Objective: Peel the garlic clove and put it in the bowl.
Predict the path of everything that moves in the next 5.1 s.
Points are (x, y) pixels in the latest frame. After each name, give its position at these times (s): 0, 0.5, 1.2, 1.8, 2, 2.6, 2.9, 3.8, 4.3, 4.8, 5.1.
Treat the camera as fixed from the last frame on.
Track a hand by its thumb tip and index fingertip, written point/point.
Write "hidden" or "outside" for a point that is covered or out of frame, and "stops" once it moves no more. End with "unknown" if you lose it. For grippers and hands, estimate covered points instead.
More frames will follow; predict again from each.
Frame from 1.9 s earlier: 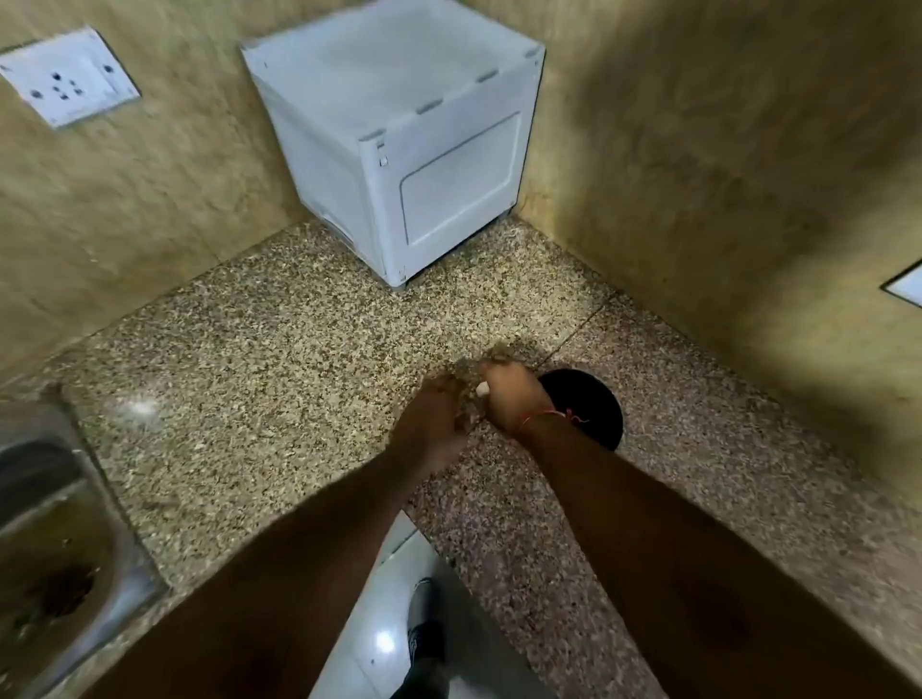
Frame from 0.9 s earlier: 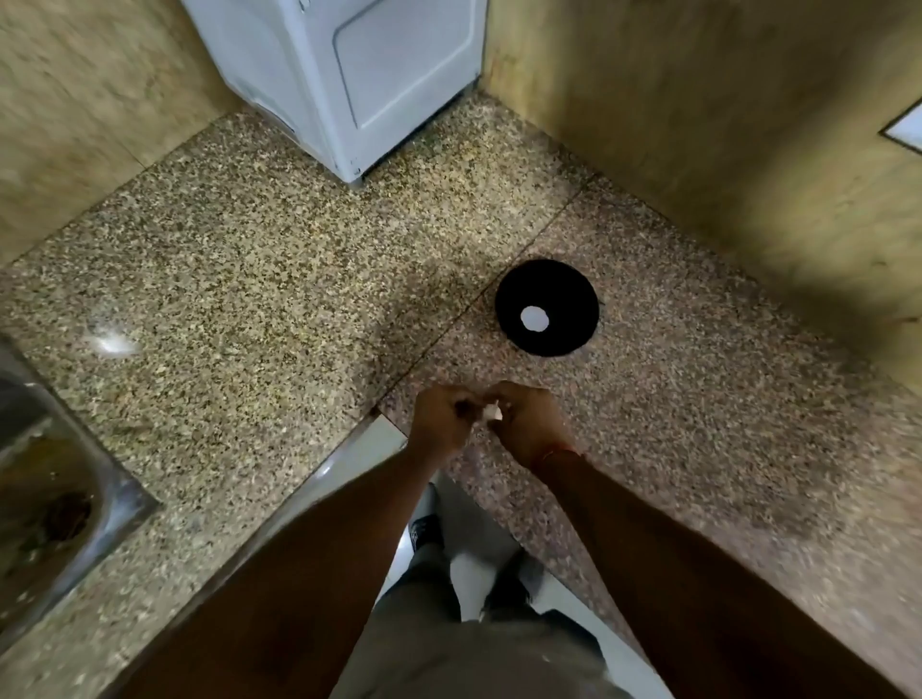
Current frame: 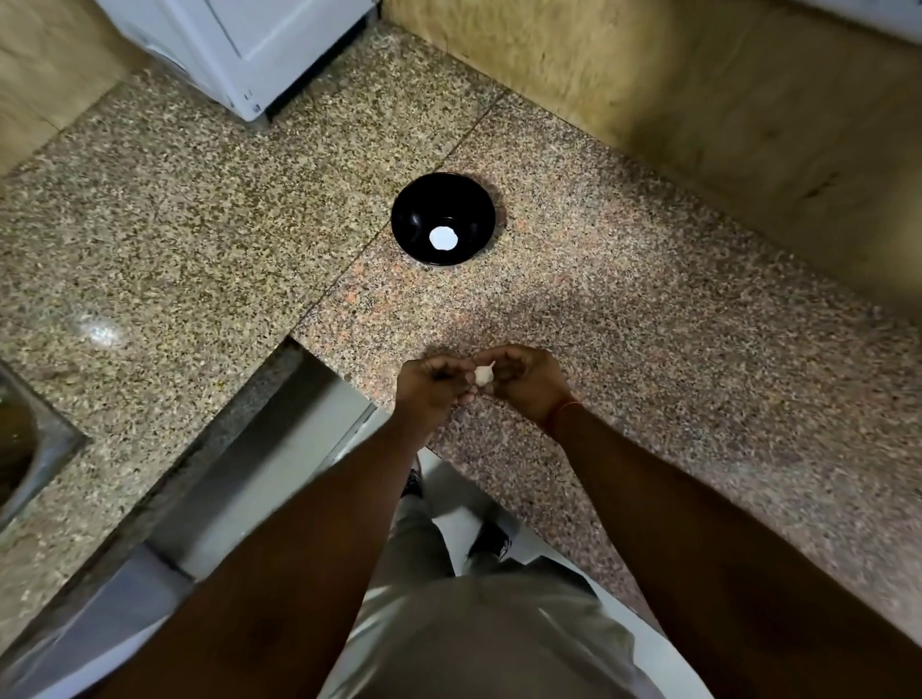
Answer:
white garlic bulb: (484, 375) (495, 385) (500, 386) (506, 387) (506, 385) (503, 386) (504, 388) (496, 380) (501, 366) stops
left hand: (473, 381)/(471, 374) (481, 392)/(483, 385) (491, 397)/(494, 392) (500, 396)/(494, 380) (501, 397)/(495, 386) (492, 399)/(491, 397) (501, 400)/(490, 394) (485, 392)/(483, 385) (478, 404)/(480, 402) (500, 437)/(498, 418) (493, 435)/(494, 430)
right hand: (487, 395)/(484, 368) (499, 406)/(497, 379) (504, 404)/(499, 380) (506, 403)/(504, 381) (507, 405)/(505, 381) (498, 404)/(500, 382) (499, 407)/(498, 384) (494, 397)/(501, 375) (523, 386)/(518, 359) (510, 425)/(510, 416) (506, 427)/(500, 424)

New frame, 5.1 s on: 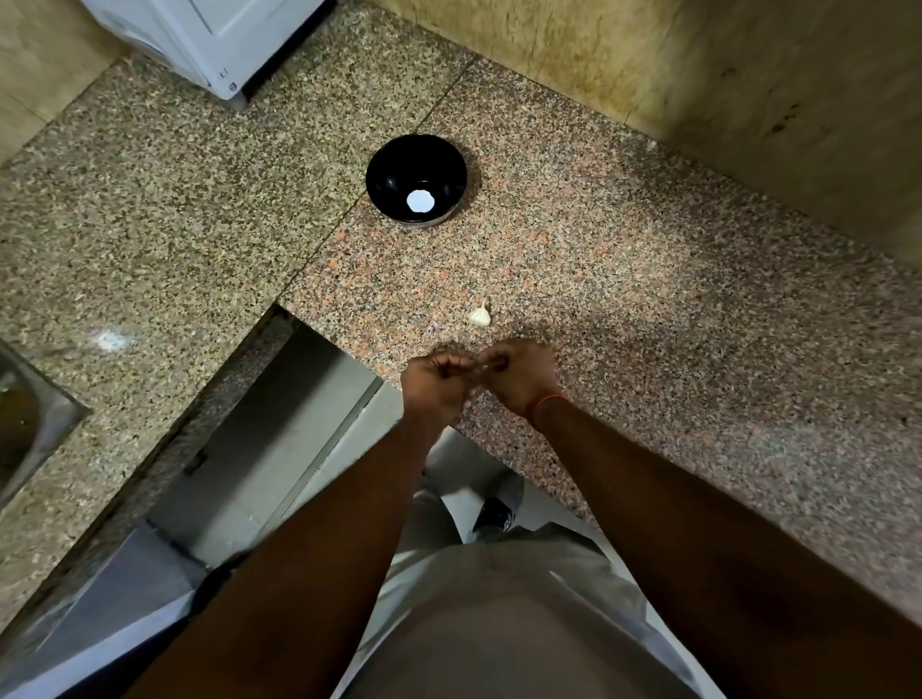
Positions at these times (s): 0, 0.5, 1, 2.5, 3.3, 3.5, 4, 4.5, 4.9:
left hand: (474, 382)/(474, 375) (466, 386)/(458, 389) (476, 385)/(473, 397) (463, 388)/(468, 396) (474, 390)/(473, 394) (472, 386)/(473, 391) (476, 383)/(474, 387) (471, 370)/(474, 377) (475, 377)/(478, 389)
right hand: (486, 373)/(480, 370) (487, 381)/(478, 385) (492, 385)/(488, 398) (499, 383)/(493, 391) (483, 390)/(489, 385) (482, 387)/(488, 382) (484, 381)/(488, 376) (490, 373)/(487, 365) (487, 374)/(486, 368)

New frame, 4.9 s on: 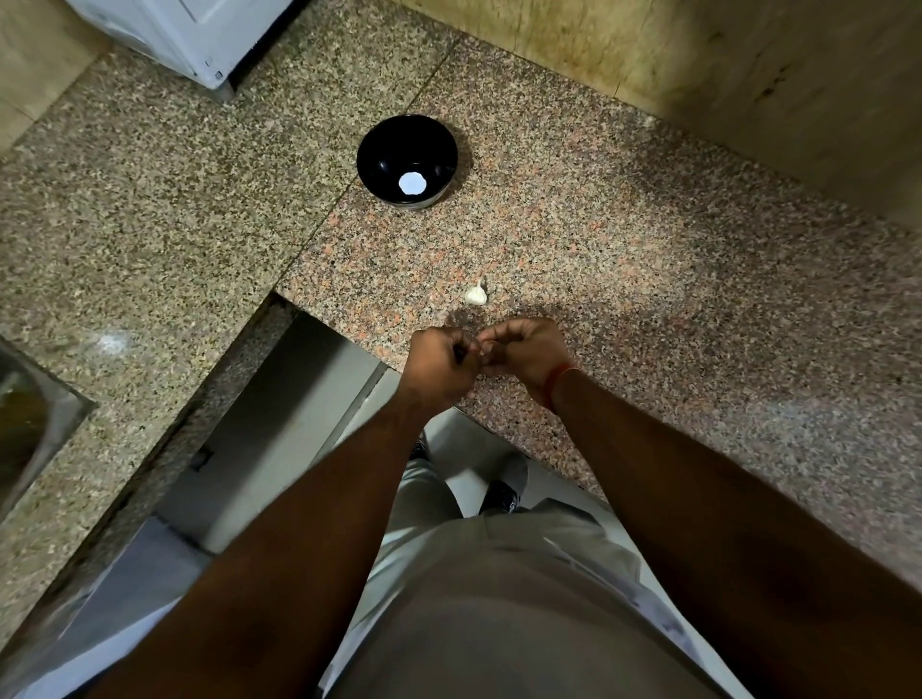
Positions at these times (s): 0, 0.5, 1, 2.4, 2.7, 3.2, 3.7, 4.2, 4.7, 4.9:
left hand: (473, 354)/(476, 365) (470, 348)/(469, 360) (472, 352)/(474, 360) (467, 344)/(467, 349) (461, 343)/(472, 354) (478, 348)/(479, 357) (472, 342)/(475, 355) stops

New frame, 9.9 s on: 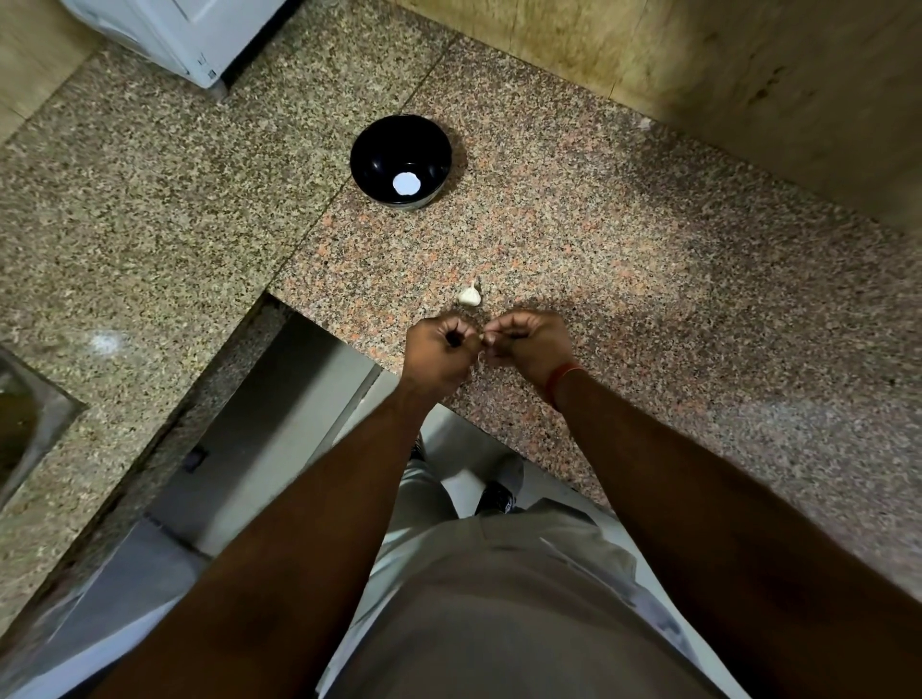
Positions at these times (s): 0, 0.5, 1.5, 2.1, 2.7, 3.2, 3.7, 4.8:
small garlic clove: (484, 336) (480, 336) (490, 338) (516, 324) (508, 336) (514, 340) hidden (517, 314)
papery garlic peels: hidden hidden (478, 360) (459, 356) (453, 361) (460, 360) stops
left hand: (474, 342)/(473, 351) (471, 341)/(472, 349) (455, 339)/(455, 360) (440, 363)/(446, 362) (437, 366)/(438, 361) (442, 364)/(446, 368) stops
right hand: (491, 342)/(488, 336) (489, 346)/(485, 335) (498, 346)/(494, 339) (526, 340)/(512, 321) (515, 348)/(513, 333) (515, 348)/(511, 348) (496, 346)/(488, 349) (510, 333)/(529, 312)

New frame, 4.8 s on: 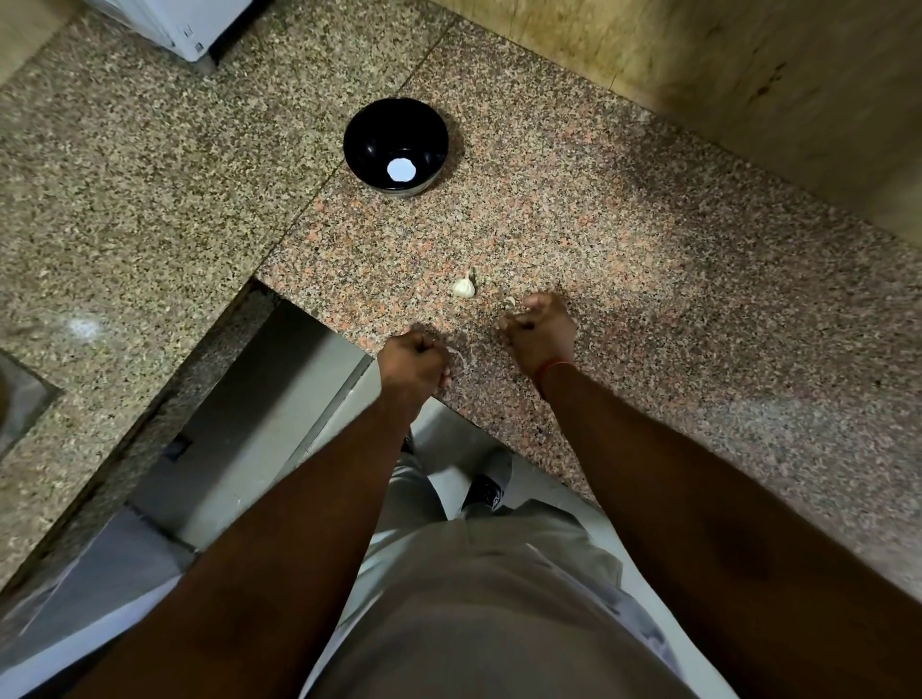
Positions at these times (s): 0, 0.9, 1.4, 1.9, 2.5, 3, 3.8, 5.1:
papery garlic peels: (454, 352) (416, 349) (412, 351) (411, 356) (372, 405) (133, 634) (181, 629) hidden
left hand: (437, 358)/(439, 361) (423, 369)/(426, 368) (421, 366)/(423, 364) (422, 375)/(422, 363) (363, 418)/(367, 417) (142, 644)/(135, 641) (183, 633)/(183, 636) (161, 648)/(163, 638)
right hand: (504, 326)/(524, 305) (490, 350)/(464, 345) (475, 373)/(463, 379) (484, 356)/(487, 346) (403, 407)/(401, 393) (171, 602)/(158, 594) (177, 622)/(171, 625) (167, 653)/(162, 650)

